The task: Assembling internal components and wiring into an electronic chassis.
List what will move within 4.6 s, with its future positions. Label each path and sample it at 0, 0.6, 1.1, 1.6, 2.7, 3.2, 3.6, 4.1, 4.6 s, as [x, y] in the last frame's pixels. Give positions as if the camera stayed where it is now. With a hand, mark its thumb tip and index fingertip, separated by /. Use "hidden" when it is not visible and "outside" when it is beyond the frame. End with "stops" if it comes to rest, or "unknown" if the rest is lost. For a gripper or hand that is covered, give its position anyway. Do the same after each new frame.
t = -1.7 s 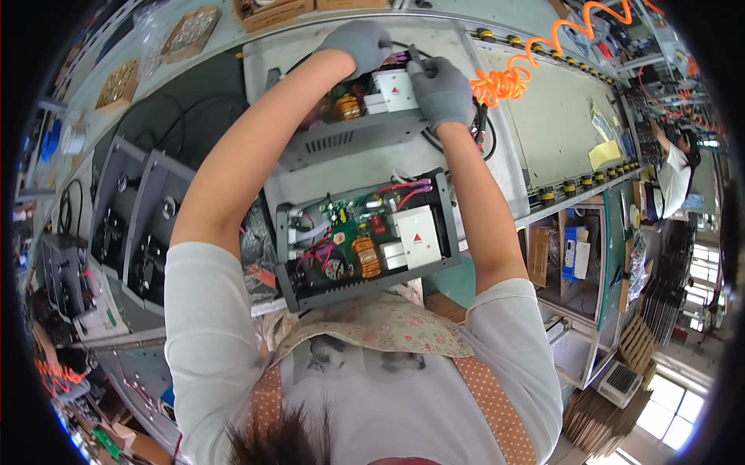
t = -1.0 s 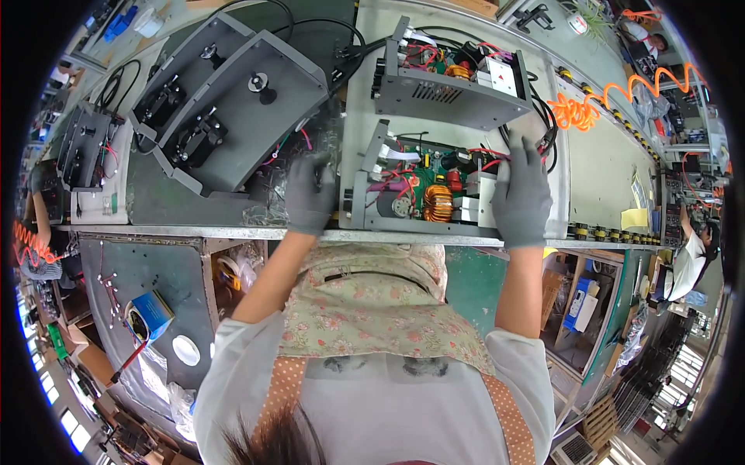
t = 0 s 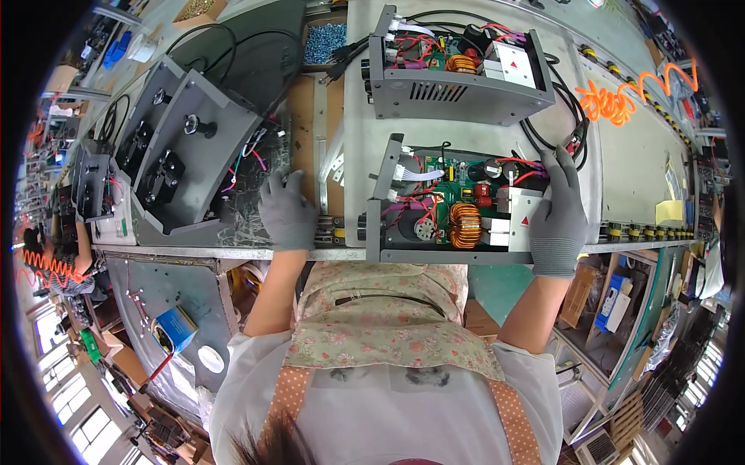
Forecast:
long bent metal bracket: hidden [279, 138] [287, 139] [280, 111] [287, 46] hidden hidden hidden [301, 114]
long bent metal bracket: hidden [285, 138] [292, 138] [282, 111] [290, 46] hidden hidden hidden [311, 57]
dark green work pallet: [221, 139] [186, 152] stops
left hand: [301, 192]/[302, 173] [295, 174]/[267, 156] [306, 161]/[282, 160] [293, 137]/[281, 130] [287, 62]/[287, 56] [276, 59]/[275, 57] [279, 53]/[279, 51] [294, 50]/[289, 50] [376, 184]/[370, 142]
right hand: [556, 196]/[550, 153] [558, 186]/[548, 152] [557, 184]/[549, 153] [552, 180]/[549, 153] [539, 187]/[548, 163] [536, 187]/[547, 166] [532, 187]/[546, 164] [538, 189]/[550, 166] [485, 217]/[521, 181]

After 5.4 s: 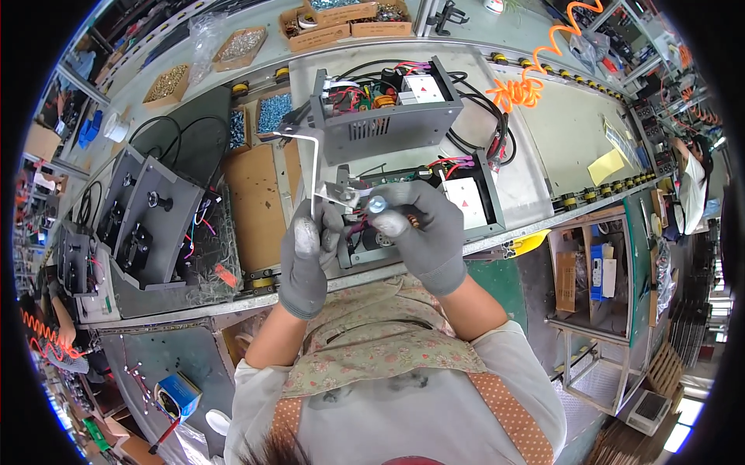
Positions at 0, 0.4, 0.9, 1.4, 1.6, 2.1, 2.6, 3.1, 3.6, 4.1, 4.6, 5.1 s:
open gray electronics chassis: [436, 203] [436, 203] [436, 203] [436, 203] [436, 203] [436, 203] [436, 203] [436, 203] [436, 203] [436, 203] [407, 181] [402, 186]
long bent metal bracket: [333, 195] [344, 207] [347, 212] [350, 216] [348, 215] [373, 210] [363, 198] [374, 195] [457, 209] hidden hidden hidden
long bent metal bracket: [314, 169] [333, 184] [339, 193] [338, 202] [338, 200] [353, 202] [351, 183] [258, 212] [268, 241] [264, 252] stops
small silver bolt: [377, 205] [375, 209] [379, 206] [378, 203] [376, 200] [398, 166] [397, 158] hidden hidden hidden hidden hidden
left hand: [305, 218]/[337, 222] [332, 242]/[348, 226] [339, 246]/[348, 237] [342, 253]/[354, 249] [343, 253]/[355, 239] [360, 259]/[339, 226] [351, 247]/[335, 231] [276, 247]/[279, 241] [290, 263]/[292, 243] [286, 265]/[287, 247] [293, 271]/[296, 251] [299, 270]/[302, 248]
right hand: [371, 219]/[376, 194] [364, 224]/[361, 206] [374, 221]/[378, 204] [368, 216]/[367, 198] [377, 216]/[365, 200] [401, 183]/[379, 170] [400, 170]/[377, 171] [364, 183]/[369, 176] [372, 239]/[366, 234] [368, 244]/[363, 244] [370, 247]/[363, 243] [361, 246]/[369, 242]

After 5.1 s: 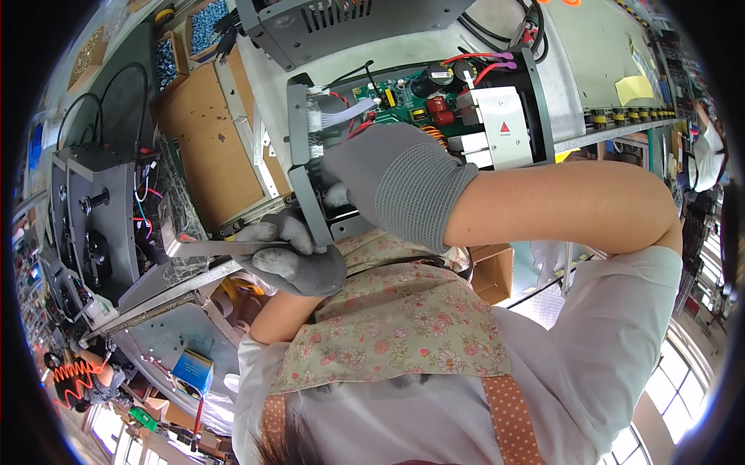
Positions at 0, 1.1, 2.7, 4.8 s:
long bent metal bracket: [215, 248] [222, 248] hidden [139, 33]
left hand: [261, 262]/[260, 219] [267, 256]/[256, 219] [182, 68]/[179, 70] [175, 30]/[167, 22]
right hand: [346, 189]/[358, 178] [359, 188]/[363, 180] [364, 228]/[340, 190] [369, 183]/[355, 150]

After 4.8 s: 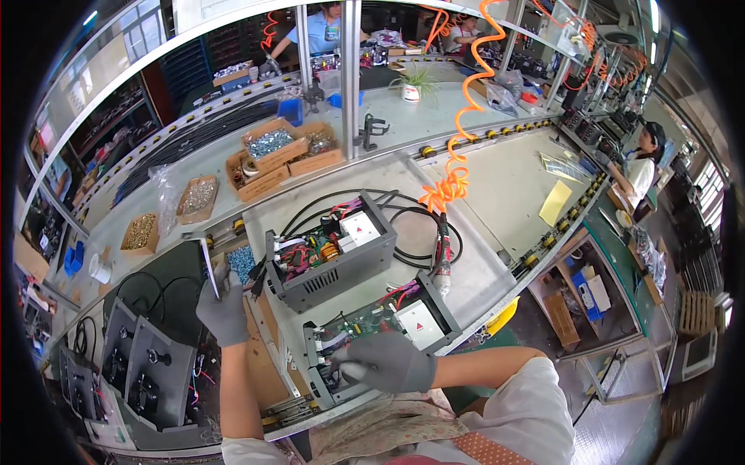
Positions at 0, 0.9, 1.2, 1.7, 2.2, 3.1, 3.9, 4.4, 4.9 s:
long bent metal bracket: [211, 270] [296, 307] [296, 308] [300, 304] [323, 313] [326, 320] [290, 243] hidden hidden
small silver bolt: hidden hidden hidden [372, 330] [365, 287] [346, 307] hidden hidden hidden
left hand: [233, 278]/[227, 269] [342, 345]/[332, 321] [346, 350]/[333, 322] [314, 338]/[327, 327] [324, 340]/[327, 334] [334, 352]/[334, 325] [291, 309]/[249, 290] [304, 301]/[253, 281] [302, 301]/[261, 284]
right hand: [345, 369]/[336, 356] [358, 351]/[353, 330] [362, 352]/[353, 331] [372, 341]/[370, 319] [370, 298]/[367, 281] [349, 319]/[337, 300] [297, 233]/[294, 236] [295, 283]/[295, 279] [293, 289]/[296, 286]

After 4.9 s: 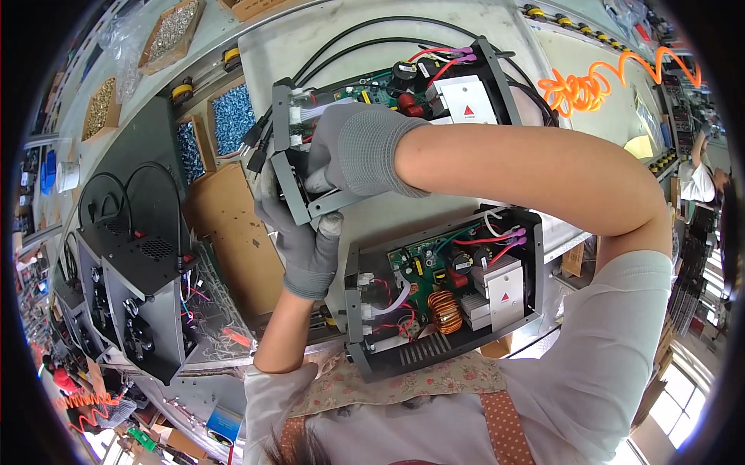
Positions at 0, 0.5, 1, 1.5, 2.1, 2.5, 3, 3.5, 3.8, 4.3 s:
left hand: [342, 219]/[266, 167] [342, 221]/[264, 167] [345, 222]/[267, 169] [344, 223]/[268, 170] [348, 224]/[265, 170] [342, 226]/[270, 169] [344, 224]/[270, 169] [345, 219]/[275, 175] [389, 194]/[358, 169] [368, 187]/[346, 168]
right hand: [323, 181]/[326, 169] [322, 176]/[322, 170] [337, 181]/[329, 176] [322, 185]/[326, 178] [314, 180]/[334, 173] [330, 184]/[334, 177] [319, 173]/[338, 172] [350, 174]/[358, 167] [535, 110]/[508, 96] [547, 191]/[529, 180]

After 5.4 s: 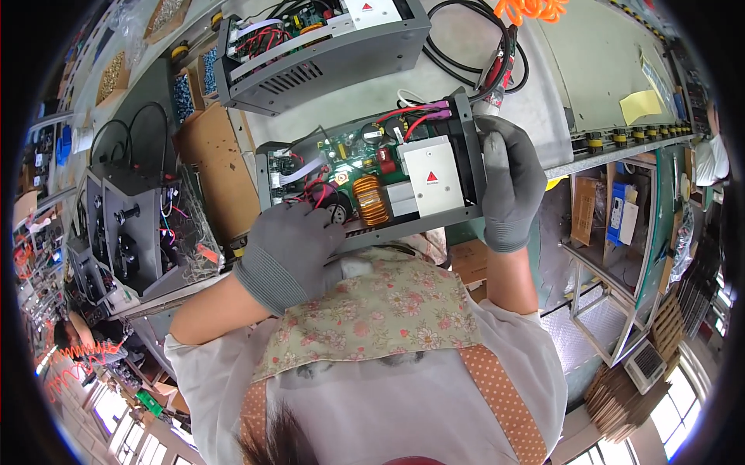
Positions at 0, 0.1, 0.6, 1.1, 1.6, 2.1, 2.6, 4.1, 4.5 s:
long bent metal bracket: hidden hidden hidden [353, 266] [360, 200] [356, 199] [320, 218] stops
red and white pneumatic screwdriver: [497, 76] [497, 76] [497, 76] [497, 76] [497, 76] [497, 76] [506, 72] [617, 280] [601, 319]
left hand: [363, 268]/[326, 241] [358, 271]/[323, 244] [327, 273]/[323, 226] [353, 266]/[331, 245] [329, 195]/[308, 200] [330, 192]/[308, 196] [199, 90]/[200, 87] [171, 92]/[179, 83] [283, 180]/[338, 187]
right hand: [494, 138]/[482, 123] [492, 139]/[483, 123] [481, 140]/[478, 123] [481, 138]/[480, 122] [473, 140]/[474, 122] [472, 137]/[474, 122] [505, 70]/[519, 76] [660, 327]/[686, 301] unknown

